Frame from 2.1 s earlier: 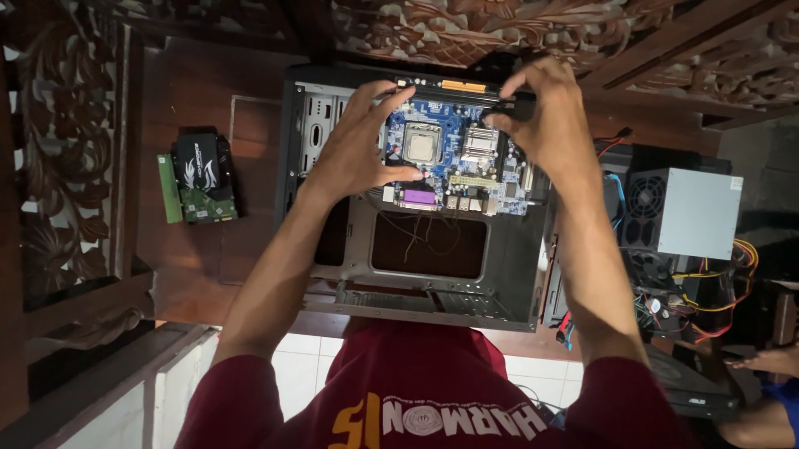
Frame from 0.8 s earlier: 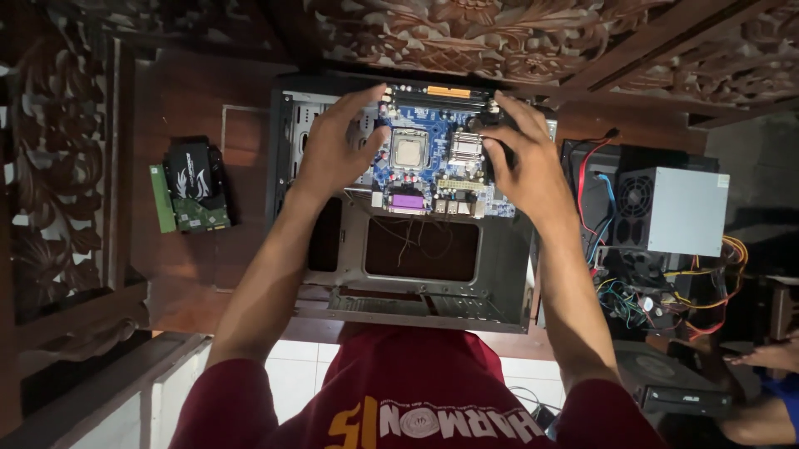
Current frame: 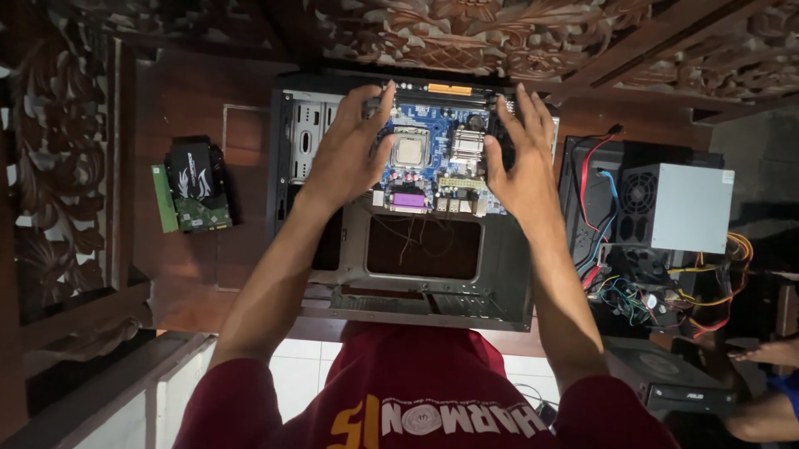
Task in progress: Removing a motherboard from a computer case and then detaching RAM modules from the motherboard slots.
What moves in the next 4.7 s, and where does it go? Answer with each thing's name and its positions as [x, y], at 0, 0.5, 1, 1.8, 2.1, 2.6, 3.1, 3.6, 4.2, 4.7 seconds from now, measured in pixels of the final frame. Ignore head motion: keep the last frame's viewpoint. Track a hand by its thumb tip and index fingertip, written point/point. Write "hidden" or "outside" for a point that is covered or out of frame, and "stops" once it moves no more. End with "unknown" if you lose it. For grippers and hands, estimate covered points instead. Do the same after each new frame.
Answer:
green RAM stick: [164, 198] [164, 198] [164, 198] [158, 197] [159, 189] [158, 185] [264, 168] [439, 140] [450, 119] [441, 87]
left hand: [392, 136]/[395, 88] [271, 148]/[264, 105] [215, 196]/[152, 189] [170, 210]/[151, 219] [167, 211]/[147, 223] [161, 210]/[157, 198] [203, 131]/[198, 127] [415, 132]/[417, 111] [395, 108]/[400, 85] [380, 106]/[389, 89]
right hand: [489, 138]/[498, 101] [495, 140]/[501, 102] [489, 138]/[498, 102] [490, 139]/[499, 103] [493, 138]/[501, 101] [491, 138]/[502, 100] [493, 139]/[502, 101] [499, 135]/[502, 105] [506, 117]/[503, 116] [500, 85]/[495, 79]

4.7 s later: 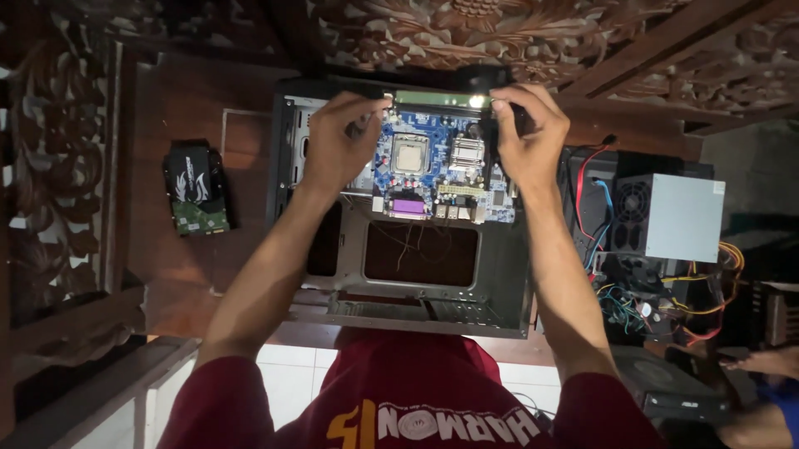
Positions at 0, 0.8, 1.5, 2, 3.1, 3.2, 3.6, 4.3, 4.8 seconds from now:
left hand: [380, 117]/[388, 100] [378, 122]/[386, 108] [379, 125]/[387, 102] [402, 108]/[409, 97] [400, 103]/[406, 98] [401, 104]/[406, 99] [402, 97]/[401, 74] [408, 100]/[375, 114] [408, 103]/[396, 84]
right hand: [497, 98]/[492, 93] [488, 100]/[483, 97] [488, 106]/[481, 102] [485, 108]/[479, 106] [506, 108]/[491, 100] [500, 107]/[495, 98] [489, 108]/[490, 95] [483, 113]/[485, 96] [482, 115]/[483, 97]

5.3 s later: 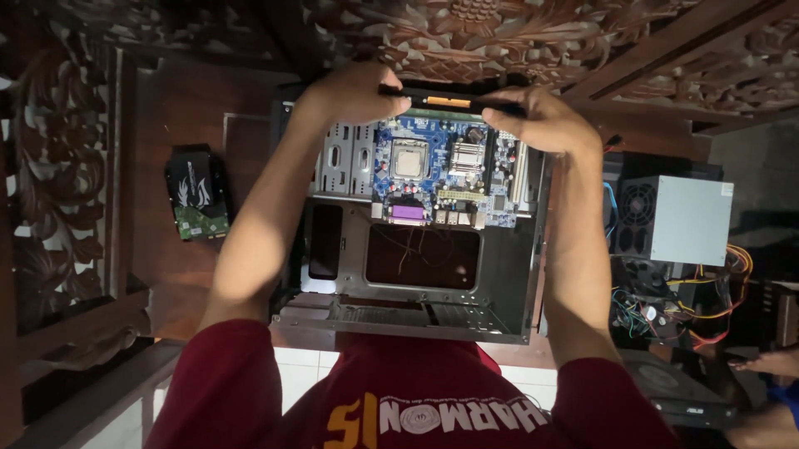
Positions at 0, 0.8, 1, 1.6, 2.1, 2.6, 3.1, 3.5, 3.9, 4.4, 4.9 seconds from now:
black SSD with white dragon logo: [192, 180] [192, 180] [192, 180] [192, 180] [192, 180] [192, 180] [192, 180] [192, 181] [189, 181] [188, 184] [375, 217]
left hand: [407, 101]/[402, 91] [415, 100]/[399, 119] [402, 96]/[410, 94] [387, 103]/[402, 90] [387, 96]/[393, 90] [385, 97]/[396, 89] [209, 134]/[218, 124] [227, 205]/[160, 194] [221, 201]/[170, 192] [208, 205]/[168, 194] [358, 251]/[335, 191]
right hand: [481, 116]/[477, 99] [485, 117]/[477, 97] [490, 113]/[480, 94] [491, 120]/[483, 100] [499, 110]/[488, 100] [499, 115]/[493, 102] [508, 94]/[501, 88] [510, 98]/[504, 89] [512, 100]/[508, 92] [520, 96]/[515, 90] [555, 160]/[544, 159]

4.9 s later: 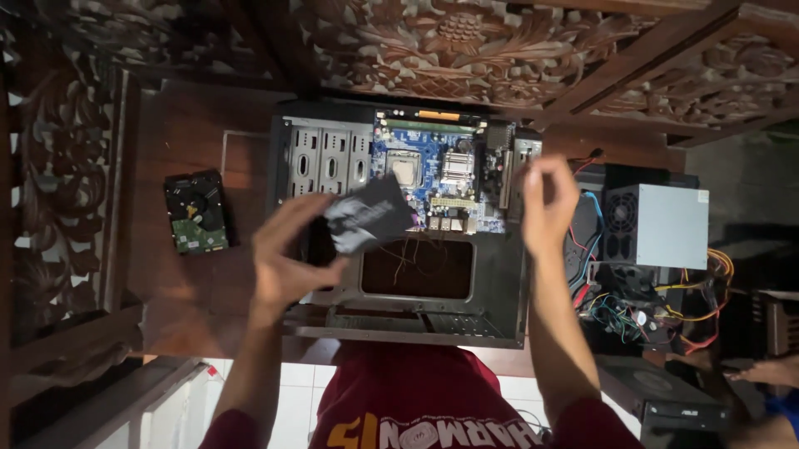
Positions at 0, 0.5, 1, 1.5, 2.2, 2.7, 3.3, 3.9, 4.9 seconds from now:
blue motherboard: [439, 171] [439, 171] [439, 171] [439, 171] [441, 175] [431, 182] stops
black SSD with white dragon logo: [367, 215] [474, 238] [508, 222] [617, 202] [588, 220] [570, 207] [583, 222] [593, 233] [591, 233]
left hand: [351, 257]/[329, 200] [421, 261]/[406, 187] [454, 273]/[459, 244] [458, 275]/[465, 268] [395, 211]/[394, 213] [387, 229]/[386, 227] [371, 229]/[376, 227] [310, 250]/[293, 234] [236, 231]/[162, 232]
right hand: [534, 169]/[524, 170] [477, 249]/[471, 246] [497, 236]/[506, 224] [619, 227]/[616, 225] [565, 223]/[589, 223] [558, 222]/[572, 215] [511, 222]/[523, 204] [588, 241]/[607, 240] [587, 243]/[587, 237]

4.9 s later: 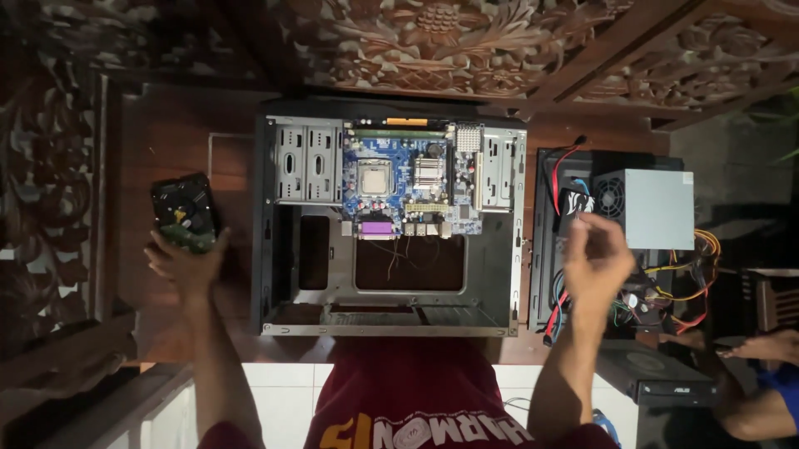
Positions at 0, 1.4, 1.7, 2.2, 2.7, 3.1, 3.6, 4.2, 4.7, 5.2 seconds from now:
hard drive with green circuit board: [186, 215] [218, 216] [226, 209] stops
silver coin cell battery: [434, 150] [434, 150] [434, 150] [434, 150] [436, 147] [438, 145] [444, 168] [429, 169] [493, 124] [449, 138]
left hand: [226, 231]/[151, 235] [246, 241]/[185, 216] [249, 237]/[190, 211] [239, 236]/[187, 214] [221, 188]/[208, 172] [250, 184]/[242, 166] [413, 196]/[413, 168] [426, 173]/[428, 169] [422, 176]/[435, 147] [423, 181]/[430, 159]
right hand: [575, 223]/[575, 217] [450, 152]/[438, 128] [450, 156]/[447, 134] [453, 146]/[442, 142] [444, 153]/[438, 146] [443, 152]/[442, 146] [454, 168]/[452, 175] [429, 170]/[429, 163] [494, 126]/[498, 124] [446, 141]/[456, 134]

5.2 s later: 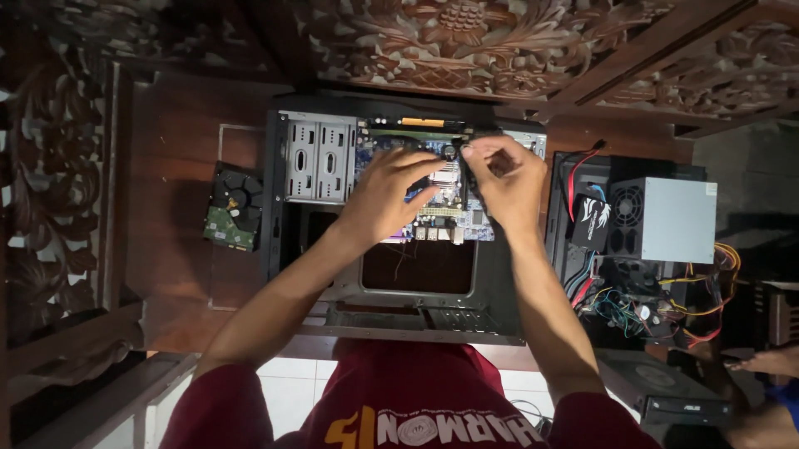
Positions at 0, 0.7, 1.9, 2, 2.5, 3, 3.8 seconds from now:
silver coin cell battery: [464, 146] [447, 151] stops
left hand: [436, 190]/[444, 167] [431, 189]/[431, 160] [429, 188]/[429, 158] [430, 191]/[428, 161] [431, 189]/[432, 161] [435, 194]/[431, 159] [361, 209]/[341, 177]
right hand: [462, 149]/[472, 142] [450, 159]/[446, 153] [446, 161]/[450, 130] [448, 158]/[450, 126] [449, 159]/[457, 135] [454, 157]/[454, 143] [498, 232]/[504, 219]

